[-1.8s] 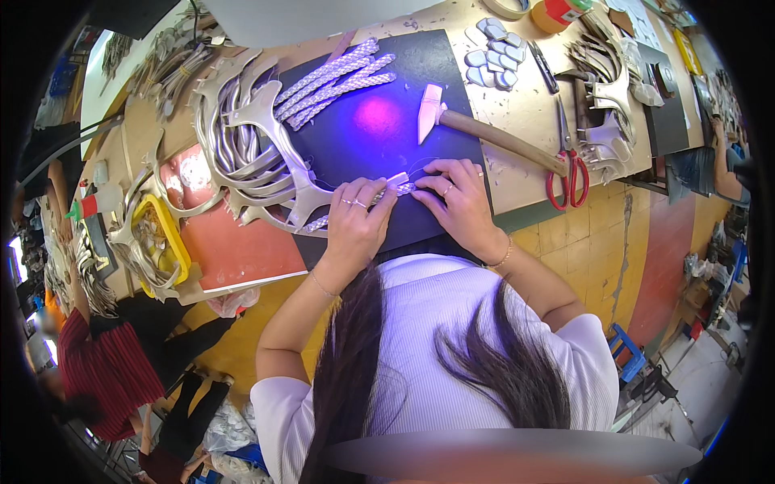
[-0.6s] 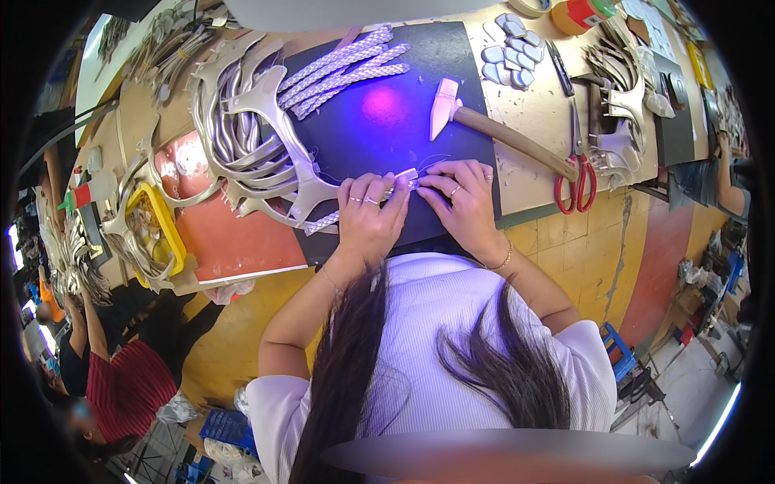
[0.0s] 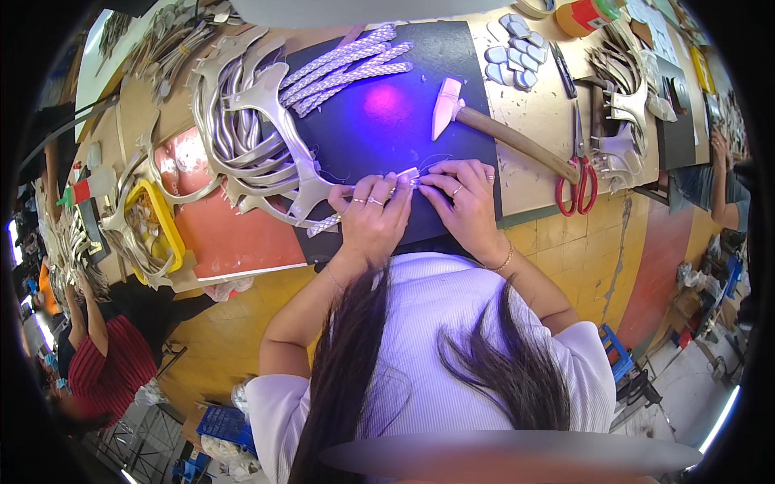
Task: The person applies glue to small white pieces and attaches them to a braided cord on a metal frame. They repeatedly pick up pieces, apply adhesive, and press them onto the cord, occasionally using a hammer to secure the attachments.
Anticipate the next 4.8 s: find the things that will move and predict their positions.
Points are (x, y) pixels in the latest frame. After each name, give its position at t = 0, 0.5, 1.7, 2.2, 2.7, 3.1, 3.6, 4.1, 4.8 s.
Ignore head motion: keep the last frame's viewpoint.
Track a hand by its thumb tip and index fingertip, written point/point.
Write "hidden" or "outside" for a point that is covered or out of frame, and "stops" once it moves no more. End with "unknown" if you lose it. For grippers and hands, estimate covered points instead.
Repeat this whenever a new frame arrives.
small white oval patch: hidden hidden hidden hidden (519, 52) (439, 168) (434, 174) (430, 175) (426, 174)
right hand: (426, 189)/(428, 179) (426, 188)/(416, 165) (454, 32)/(454, 25) (505, 59)/(499, 44) (504, 55)/(524, 68) (434, 170)/(435, 160) (432, 185)/(431, 177) (431, 184)/(430, 175) (424, 179)/(424, 164)

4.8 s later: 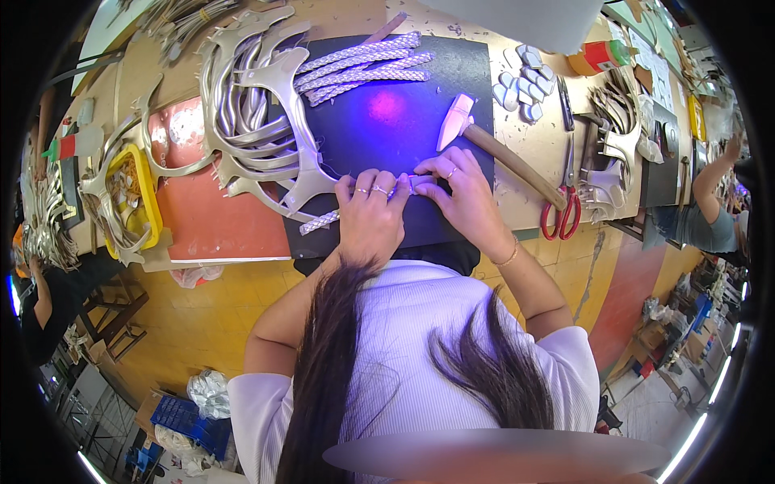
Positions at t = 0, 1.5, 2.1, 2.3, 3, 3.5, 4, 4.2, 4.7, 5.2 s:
wooden-handled hammer: (499, 150) (499, 150) (499, 150) (494, 137) (475, 230) (454, 219) (456, 232) (451, 213) (475, 222) (465, 178)
right hand: (420, 187)/(422, 173) (425, 204)/(415, 183) (419, 199)/(412, 174) (467, 144)/(471, 112) (450, 217)/(449, 182) (432, 220)/(427, 187) (438, 230)/(432, 199) (445, 219)/(436, 184) (454, 211)/(450, 175) (449, 189)/(442, 158)

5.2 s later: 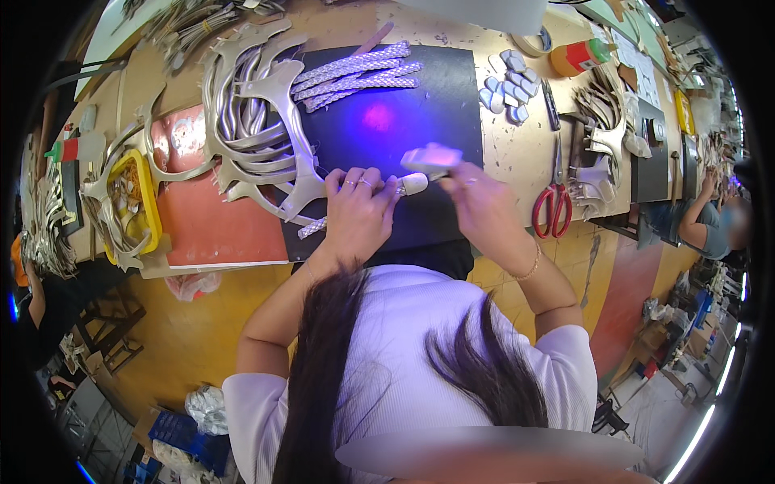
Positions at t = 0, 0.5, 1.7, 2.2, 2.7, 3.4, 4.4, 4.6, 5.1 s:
wooden-handled hammer: (455, 175) (439, 193) (503, 178) (480, 202) (434, 187) (432, 194) (507, 151) stops
metallic gold branched frame piece: (295, 131) (295, 131) (267, 173) (338, 237) (339, 239) (339, 238) (419, 153) (473, 174) (576, 143)
silver braided cord: (315, 226) (313, 227) (343, 121) (354, 162) (344, 157) (345, 154) hidden hidden hidden
small white oval patch: (414, 183) (409, 183) hidden (414, 178) (399, 176) (398, 179) (539, 300) (533, 313) hidden
left hand: (392, 198)/(393, 183) (391, 199)/(390, 191) (265, 197)/(247, 183) (323, 234)/(338, 227) (324, 231)/(339, 222) (326, 232)/(340, 222) (423, 237)/(399, 222) (461, 249)/(448, 226) (542, 236)/(551, 200)
right hand: (441, 189)/(432, 159) (435, 199)/(422, 164) (489, 182)/(485, 158) (454, 195)/(457, 157) (429, 189)/(419, 159) (424, 198)/(412, 168) (461, 233)/(453, 190) (451, 294)/(446, 251) (539, 210)/(527, 199)

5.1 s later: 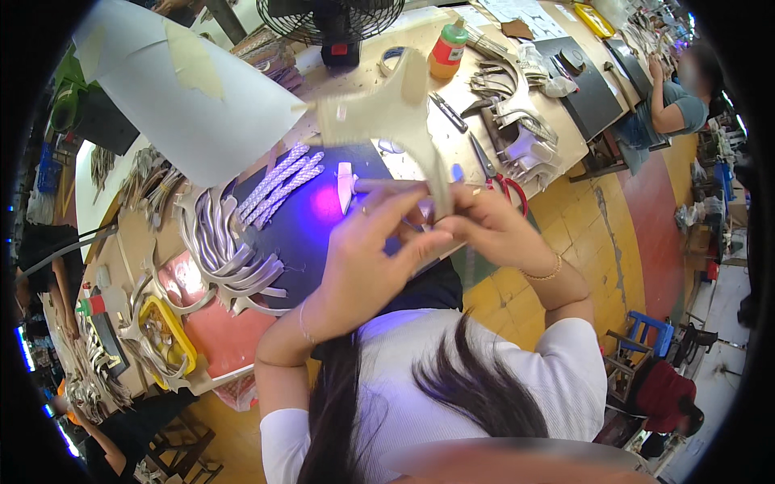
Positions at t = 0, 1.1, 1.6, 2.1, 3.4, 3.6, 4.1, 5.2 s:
metallic gold branched frame piece: (421, 151) (505, 84) (519, 99) stops
metallic gold branched frame piece: hidden hidden (187, 229) (174, 305) (207, 260) (204, 259) (228, 263) (242, 253)
silver braided cord: hidden hidden hidden hidden (291, 193) (281, 191) (320, 236) (347, 254)
left hand: (441, 244)/(429, 211) (322, 282)/(325, 258) (197, 229)/(186, 226) (183, 329)/(162, 291) (235, 255)/(219, 247) (230, 250)/(208, 247) (303, 255)/(302, 240) (340, 261)/(329, 240)
right hand: (440, 221)/(434, 215) (449, 109)/(449, 87) (411, 141)/(405, 131) (410, 147)/(410, 132) (337, 172)/(335, 163) (317, 178)/(315, 165) (356, 218)/(355, 208) (358, 255)/(356, 237)

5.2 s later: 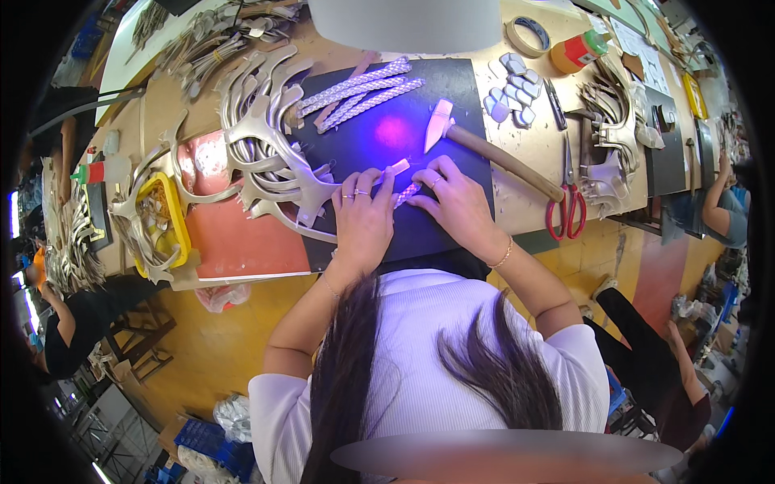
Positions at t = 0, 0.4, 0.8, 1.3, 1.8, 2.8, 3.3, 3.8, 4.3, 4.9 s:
silver braided cord: (404, 195) (402, 192) (399, 184) (399, 181) (400, 178) (405, 176) (405, 175) (406, 176) (405, 176) (407, 184)
small white oval patch: hidden hidden hidden hidden hidden (500, 112) (496, 109) (512, 112) (462, 140) (427, 181)
right hand: (415, 200)/(420, 181) (415, 197)/(416, 181) (411, 191)/(414, 174) (413, 190)/(416, 171) (417, 184)/(417, 168) (502, 117)/(506, 104) (505, 120)/(511, 114) (510, 112)/(511, 98) (461, 133)/(452, 113) (428, 186)/(429, 177)

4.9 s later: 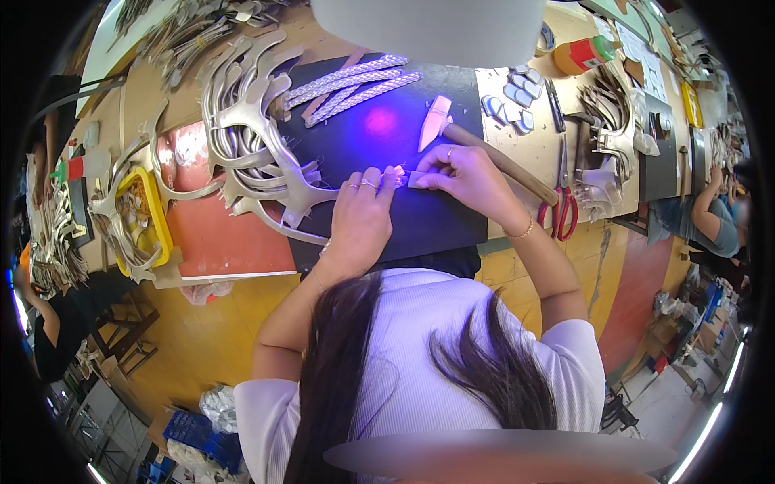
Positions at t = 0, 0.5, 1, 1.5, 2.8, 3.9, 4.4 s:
wooden-handled hammer: (487, 150) (487, 150) (487, 150) (487, 150) (487, 150) (460, 141) (446, 204)
silver braided cord: (398, 181) (330, 245) (331, 245) (398, 182) stops
small white oval patch: (419, 179) (410, 176) (407, 175) (405, 173) (401, 173) (410, 167) (410, 166)
right hand: (420, 184)/(421, 175) (413, 179)/(414, 170) (412, 177)/(413, 166) (409, 175)/(410, 163) (409, 174)/(407, 165) (448, 139)/(448, 111) (446, 204)/(436, 170)

